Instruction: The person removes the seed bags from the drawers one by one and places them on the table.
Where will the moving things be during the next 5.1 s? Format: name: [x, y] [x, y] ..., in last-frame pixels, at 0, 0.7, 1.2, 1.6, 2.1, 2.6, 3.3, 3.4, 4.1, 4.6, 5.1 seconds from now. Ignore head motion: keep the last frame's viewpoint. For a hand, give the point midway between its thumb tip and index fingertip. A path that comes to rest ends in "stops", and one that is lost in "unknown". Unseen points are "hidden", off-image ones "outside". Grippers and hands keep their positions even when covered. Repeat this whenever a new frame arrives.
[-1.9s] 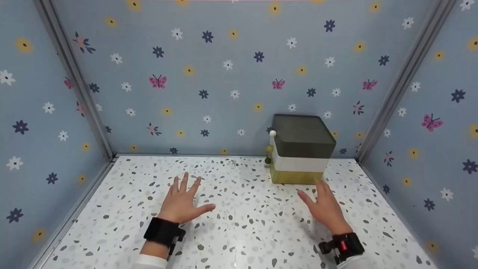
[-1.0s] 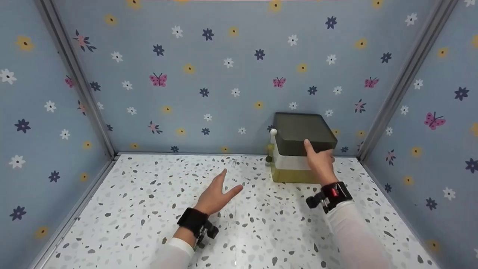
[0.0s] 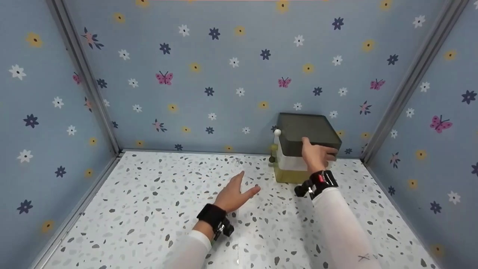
small three-tier drawer cabinet: [305, 146] [302, 150] [291, 152] [275, 155] [258, 158] [253, 160] [251, 161] [252, 161] [251, 156] [252, 151] [252, 148]
dark green drawer with white knob: [280, 134] [278, 139] [271, 144] [260, 151] [254, 161] [253, 167] [252, 167] [252, 168] [252, 161] [253, 156] [253, 152]
right hand: [317, 140] [318, 143] [311, 143] [295, 140] [282, 139] [274, 140] [270, 151] [270, 151] [269, 146] [269, 140] [268, 137]

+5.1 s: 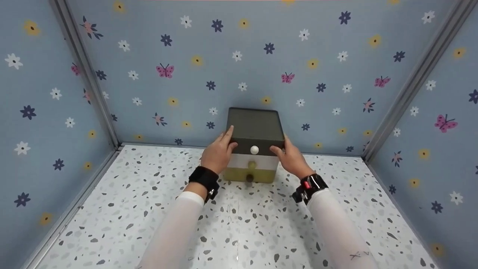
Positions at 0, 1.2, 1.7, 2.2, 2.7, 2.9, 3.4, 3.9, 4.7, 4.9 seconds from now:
left hand: [230, 131] [227, 128] [222, 135] [221, 136] [222, 136] [223, 135] [223, 134] [220, 137] stops
right hand: [270, 134] [268, 134] [268, 153] [252, 152] [247, 147] [247, 147] [248, 151] [249, 155] [250, 166] [251, 168]

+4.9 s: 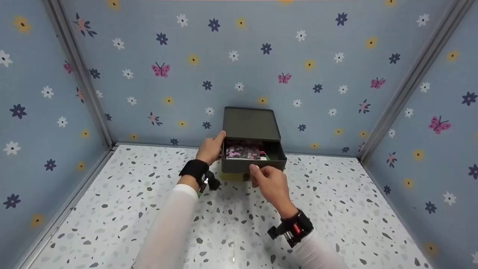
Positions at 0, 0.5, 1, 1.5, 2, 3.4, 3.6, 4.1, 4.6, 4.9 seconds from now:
dark green drawer with white knob: [253, 157] [254, 159] [254, 161] [254, 163] stops
left hand: [216, 137] [216, 137] [215, 138] [216, 137] [216, 137] [217, 136] [218, 136] [212, 128] [232, 137] [236, 144]
right hand: [247, 169] [247, 174] [248, 178] [248, 180] [246, 183] [247, 188] [250, 187] [263, 163] [254, 159] [250, 161]

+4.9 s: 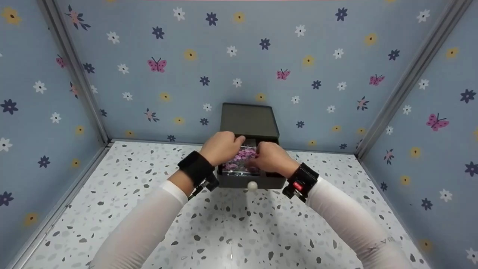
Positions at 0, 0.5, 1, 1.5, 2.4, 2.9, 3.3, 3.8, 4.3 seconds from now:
seed bag with purple-pink flowers: [241, 158] [245, 158] [251, 155] [253, 155] [252, 154] [252, 158] [247, 159] [238, 163] [225, 167]
left hand: [234, 141] [237, 144] [240, 153] [240, 155] [234, 148] [230, 153] [230, 155] [221, 153] [207, 155]
right hand: [248, 158] [247, 156] [253, 160] [254, 159] [252, 156] [257, 158] [250, 159] [243, 163] [232, 161]

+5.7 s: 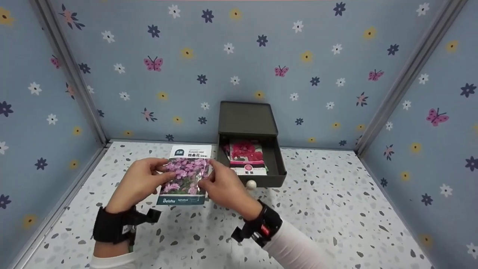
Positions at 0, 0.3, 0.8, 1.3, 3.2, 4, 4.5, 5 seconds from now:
seed bag with purple-pink flowers: [184, 175] [181, 179] [185, 185] [188, 191] [200, 184] [200, 184] [201, 186] [204, 181]
left hand: [168, 163] [163, 165] [163, 175] [169, 183] [184, 180] [184, 182] [186, 184] [186, 179]
right hand: [200, 166] [194, 169] [193, 177] [197, 183] unknown

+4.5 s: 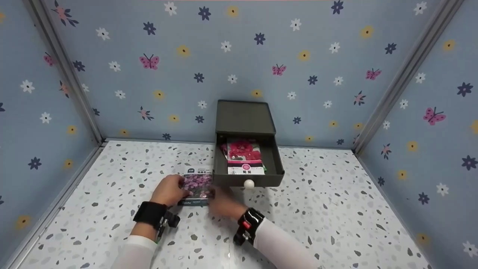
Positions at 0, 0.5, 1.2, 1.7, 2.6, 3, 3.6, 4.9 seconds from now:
left hand: [183, 183] [183, 178] [194, 153] [210, 149] [229, 157] [230, 159] [232, 161] [232, 156]
right hand: [204, 193] [201, 194] [208, 195] [243, 159] [253, 154] [256, 157] [254, 160] [251, 153]

